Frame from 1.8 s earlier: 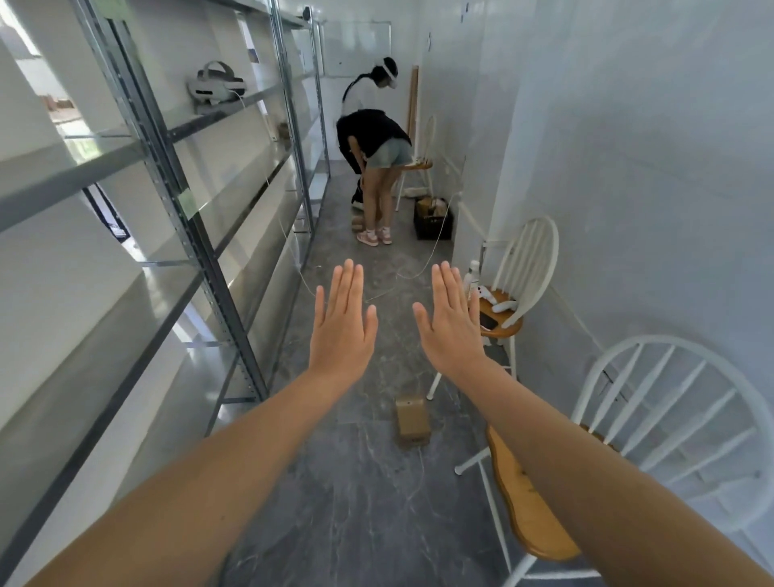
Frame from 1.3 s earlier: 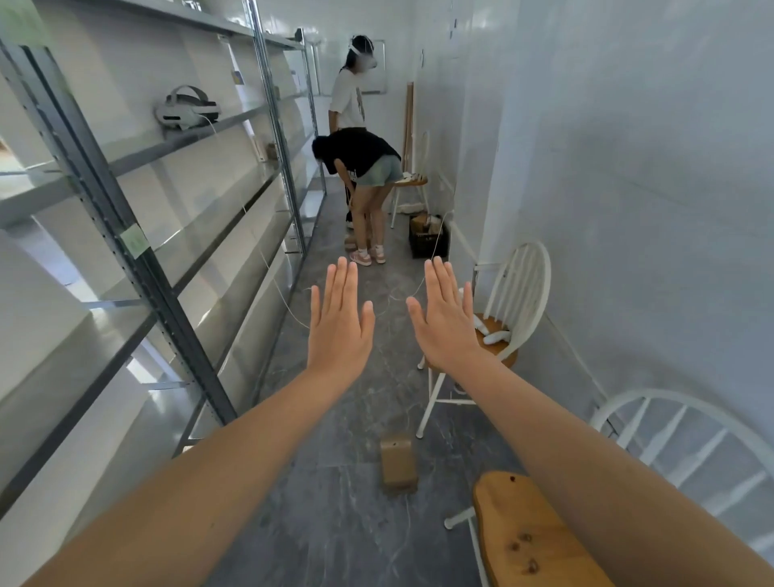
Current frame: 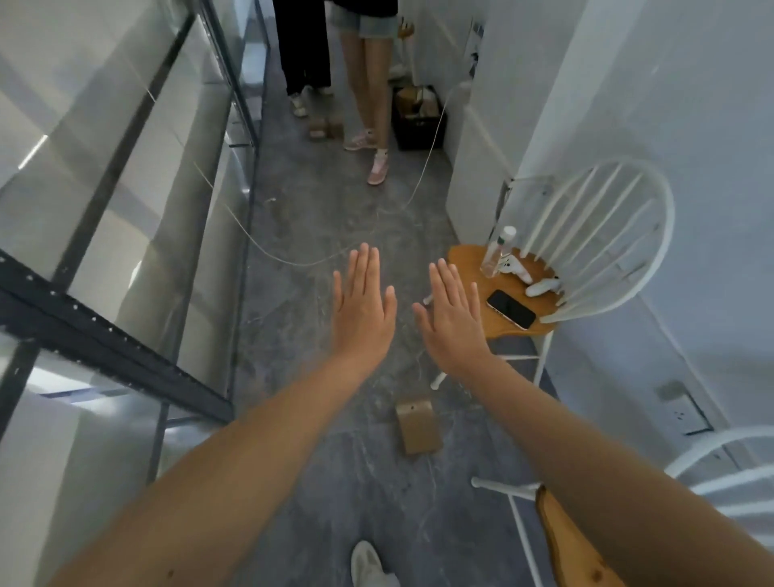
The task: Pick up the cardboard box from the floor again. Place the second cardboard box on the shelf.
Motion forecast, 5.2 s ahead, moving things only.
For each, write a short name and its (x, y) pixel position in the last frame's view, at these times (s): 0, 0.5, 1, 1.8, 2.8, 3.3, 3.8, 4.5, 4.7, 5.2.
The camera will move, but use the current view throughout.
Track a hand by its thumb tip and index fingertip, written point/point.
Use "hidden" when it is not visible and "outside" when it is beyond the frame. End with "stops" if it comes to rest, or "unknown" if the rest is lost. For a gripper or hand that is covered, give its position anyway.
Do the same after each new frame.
small brown cardboard box with green note: (418, 426) (418, 426) (418, 426) (405, 431) (356, 402) (332, 387) outside hidden hidden hidden
left hand: (386, 285)/(368, 248) (391, 327)/(380, 306) (401, 393)/(393, 384) (382, 426)/(391, 429) (313, 407)/(310, 407) (313, 392)/(276, 391) outside unknown
right hand: (419, 300)/(435, 263) (423, 340)/(429, 317) (437, 403)/(438, 388) (414, 409)/(416, 404) (383, 361)/(371, 370) (371, 334)/(346, 326) outside unknown

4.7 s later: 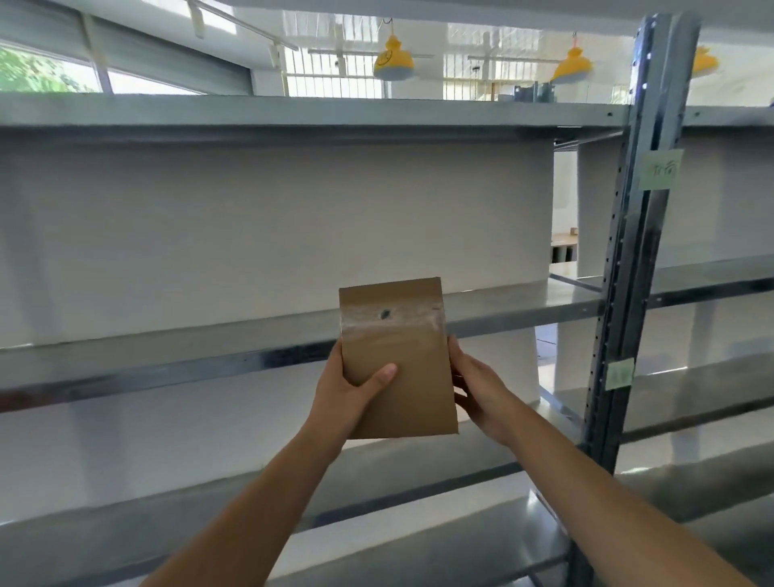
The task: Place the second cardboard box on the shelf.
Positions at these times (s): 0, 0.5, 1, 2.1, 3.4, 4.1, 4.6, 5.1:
small brown cardboard box with green note: (397, 358) (437, 346) (468, 355) (422, 368) (430, 390) (411, 378) stops
left hand: (397, 361)/(362, 333) (415, 363)/(373, 317) (416, 353)/(411, 352) (356, 383)/(354, 345) (379, 389)/(373, 360) (370, 381)/(369, 369) (339, 390)/(371, 376) (358, 391)/(373, 385)
right hand: (449, 337)/(426, 355) (493, 328)/(480, 342) (530, 323)/(498, 341) (460, 339)/(445, 341) (467, 360)/(446, 349) (451, 384)/(462, 332) (470, 345)/(473, 329) (462, 338)/(489, 313)

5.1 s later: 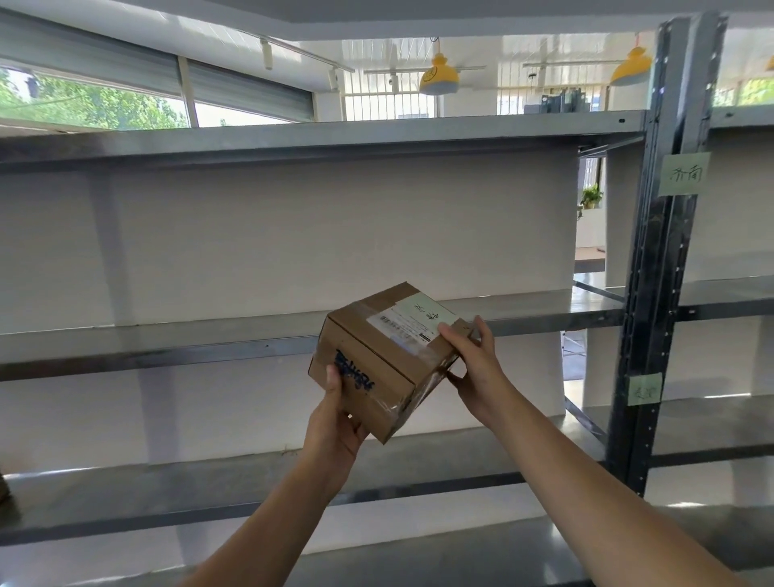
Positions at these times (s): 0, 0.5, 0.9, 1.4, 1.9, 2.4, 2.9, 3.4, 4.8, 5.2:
small brown cardboard box with green note: (389, 359) (385, 341) (361, 336) (360, 354) (373, 368) (352, 357) (160, 391) outside outside outside
left hand: (335, 369)/(358, 369) (316, 358)/(330, 357) (348, 377)/(329, 350) (326, 373)/(322, 355) (311, 371)/(315, 368) (287, 363)/(297, 359) (67, 413)/(74, 393) outside outside outside
right hand: (435, 331)/(474, 313) (430, 339)/(442, 330) (421, 339)/(431, 325) (405, 354)/(436, 322) (429, 338)/(410, 347) (408, 333)/(389, 318) (216, 355)/(198, 348) outside outside outside

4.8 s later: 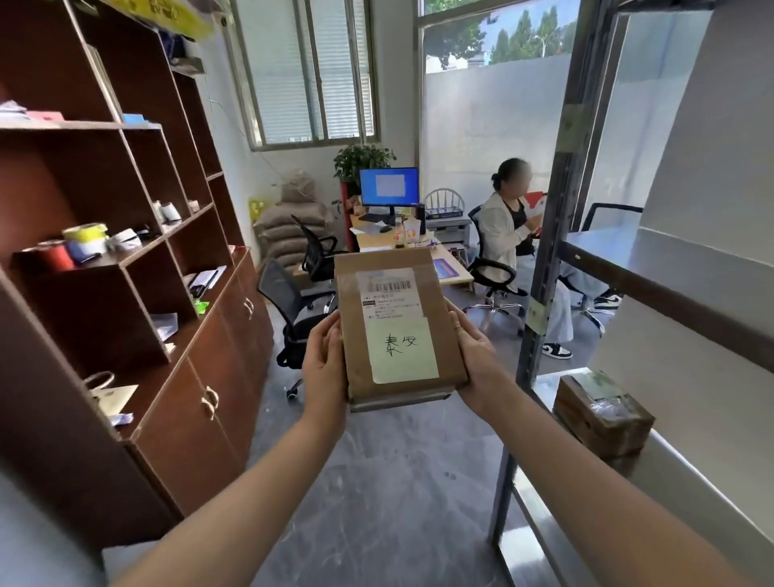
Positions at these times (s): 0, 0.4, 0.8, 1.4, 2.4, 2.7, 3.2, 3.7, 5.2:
small brown cardboard box with green note: (397, 328) (373, 317) (341, 289) (329, 271) (408, 246) (433, 242) (455, 236) (491, 206) (613, 217)
left hand: (340, 328)/(342, 314) (324, 317)/(326, 308) (299, 291)/(301, 283) (298, 268)/(300, 263) (385, 243)/(386, 235) (412, 239)/(416, 231) (441, 232)/(448, 224) (476, 198)/(483, 189) (580, 195)/(591, 195)
right hand: (450, 318)/(435, 301) (416, 301)/(404, 290) (374, 275)/(366, 267) (355, 262)/(351, 256) (430, 240)/(431, 234) (454, 237)/(457, 228) (468, 235)/(473, 220) (504, 204)/(512, 185) (651, 212)/(665, 200)

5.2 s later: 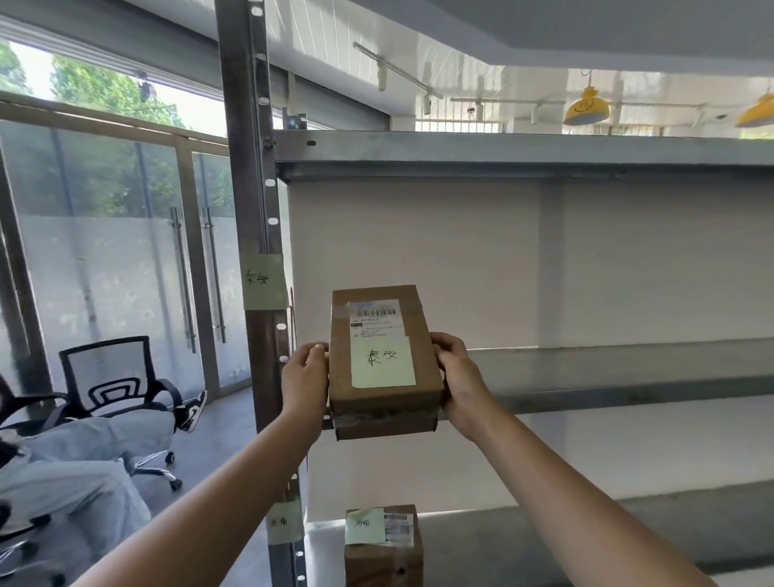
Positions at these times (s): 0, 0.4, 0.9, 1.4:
left hand: (318, 350)/(336, 347) (318, 339)/(341, 346) (321, 346)/(335, 354) (312, 359)/(326, 363)
right hand: (430, 346)/(422, 333) (422, 333)/(413, 326) (415, 341)/(405, 329) (438, 355)/(427, 353)

